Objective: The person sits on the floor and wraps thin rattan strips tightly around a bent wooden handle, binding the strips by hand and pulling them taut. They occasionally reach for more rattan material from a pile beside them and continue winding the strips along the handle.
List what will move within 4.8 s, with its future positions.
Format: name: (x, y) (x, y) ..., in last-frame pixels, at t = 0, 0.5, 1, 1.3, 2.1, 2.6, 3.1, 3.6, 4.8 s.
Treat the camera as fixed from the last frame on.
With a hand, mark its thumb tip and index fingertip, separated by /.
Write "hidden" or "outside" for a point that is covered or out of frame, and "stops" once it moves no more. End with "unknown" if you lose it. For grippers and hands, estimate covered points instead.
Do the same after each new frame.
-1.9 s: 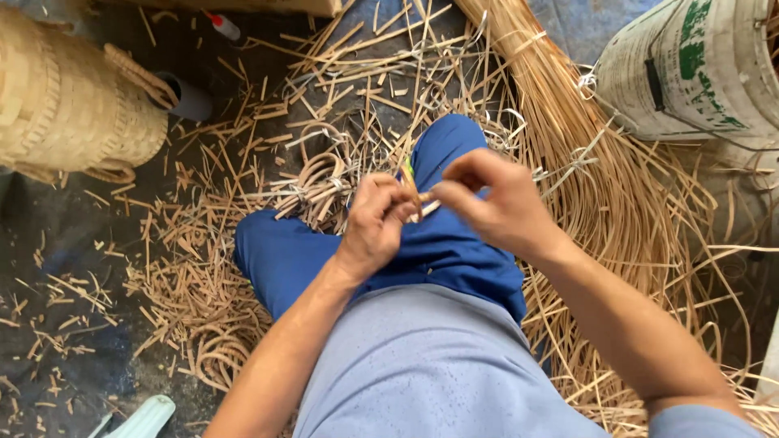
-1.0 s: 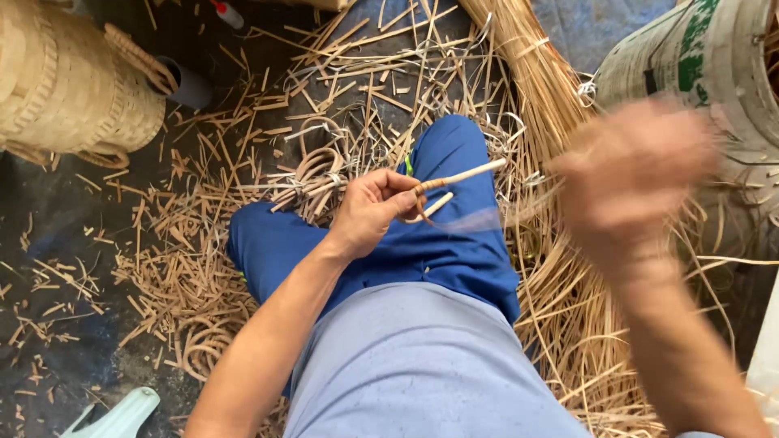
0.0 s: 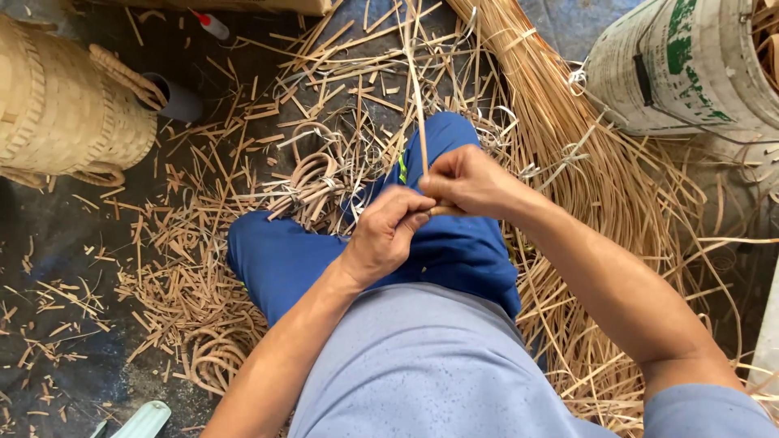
bent wooden handle: (439, 211) (426, 200) (442, 212) (443, 200) (434, 194) (446, 205) (424, 180) (436, 189) (438, 171)
thin rattan strip: (421, 122) (401, 116) (427, 104) (413, 120) (449, 298) (468, 49) (456, 188) (468, 289) (449, 230)
left hand: (426, 214)/(429, 201) (418, 199)/(426, 193) (432, 221)/(431, 210) (433, 206)/(436, 195) (429, 199)/(431, 196) (435, 210)/(436, 195) (413, 186)/(417, 182) (427, 194)/(431, 190) (430, 178)/(433, 173)
right hand: (420, 191)/(431, 206) (430, 219)/(420, 212) (433, 186)/(435, 194) (435, 179)/(442, 195) (440, 226)/(425, 213) (430, 178)/(441, 196) (601, 127)/(623, 147) (430, 219)/(428, 208) (468, 217)/(453, 205)

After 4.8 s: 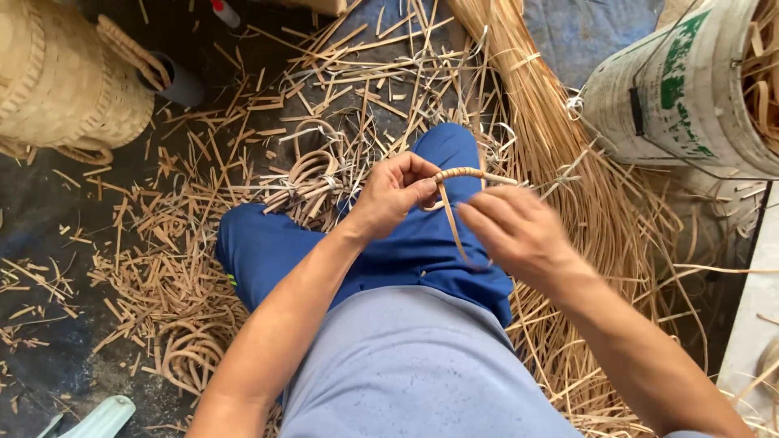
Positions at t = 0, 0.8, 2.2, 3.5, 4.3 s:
bent wooden handle: (443, 175) (456, 197) (460, 196) (467, 215) (410, 193)
thin rattan strip: (455, 231) (455, 127) (489, 179) (447, 248) (450, 251)
left hand: (435, 181)/(438, 176) (450, 207)/(443, 200) (454, 209)/(452, 203) (442, 229)/(469, 213) (406, 222)/(406, 222)
right hand: (473, 220)/(461, 206) (451, 171)/(458, 189) (456, 191)/(457, 179) (462, 242)/(466, 245) (477, 280)/(488, 275)

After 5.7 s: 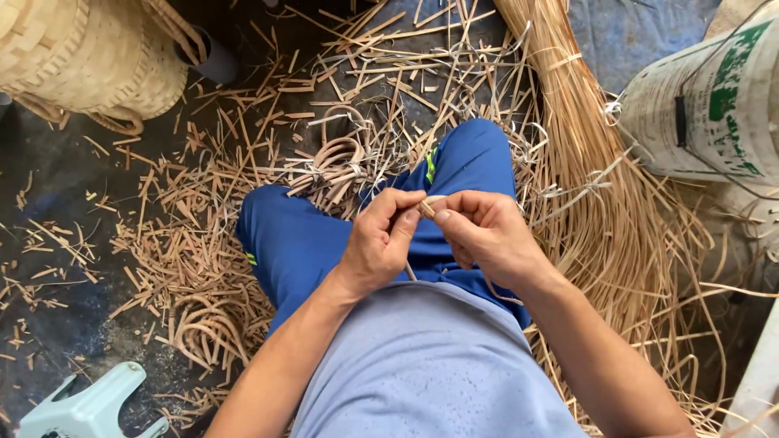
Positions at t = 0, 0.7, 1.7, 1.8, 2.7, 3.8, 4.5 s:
bent wooden handle: (430, 202) (418, 173) (398, 191) (383, 184) (358, 167) (369, 185) (370, 203)
thin rattan strip: (493, 290) (418, 213) (406, 256) (397, 247) (379, 200) (388, 238) (384, 260)
left hand: (414, 212)/(420, 200) (392, 180)/(405, 169) (372, 200)/(384, 189) (360, 194)/(369, 188) (319, 182)/(321, 178) (343, 195)/(346, 188) (347, 209)/(357, 197)
right hand: (439, 212)/(430, 220) (428, 230)/(423, 231) (431, 296)/(413, 272) (425, 293)/(407, 272) (391, 220)/(387, 220) (401, 270)/(392, 257) (404, 307)/(397, 290)

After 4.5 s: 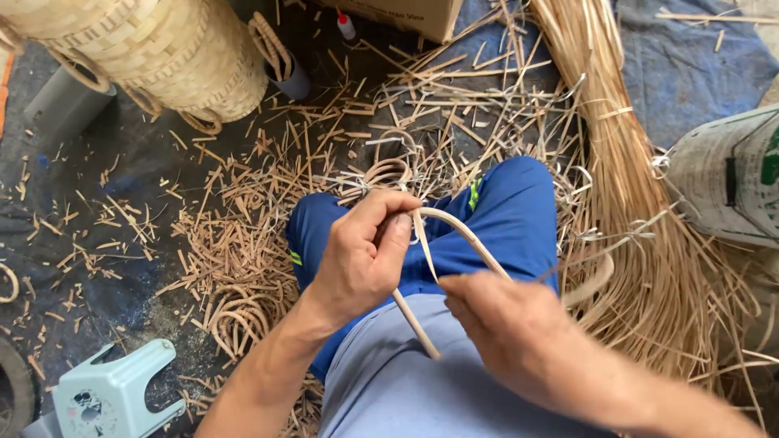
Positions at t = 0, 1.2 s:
bent wooden handle: (426, 213) (461, 200)
thin rattan strip: (432, 268) (476, 327)
left hand: (404, 216)/(414, 207) (431, 220)/(441, 196)
right hand: (445, 315)/(441, 298) (452, 236)/(433, 239)

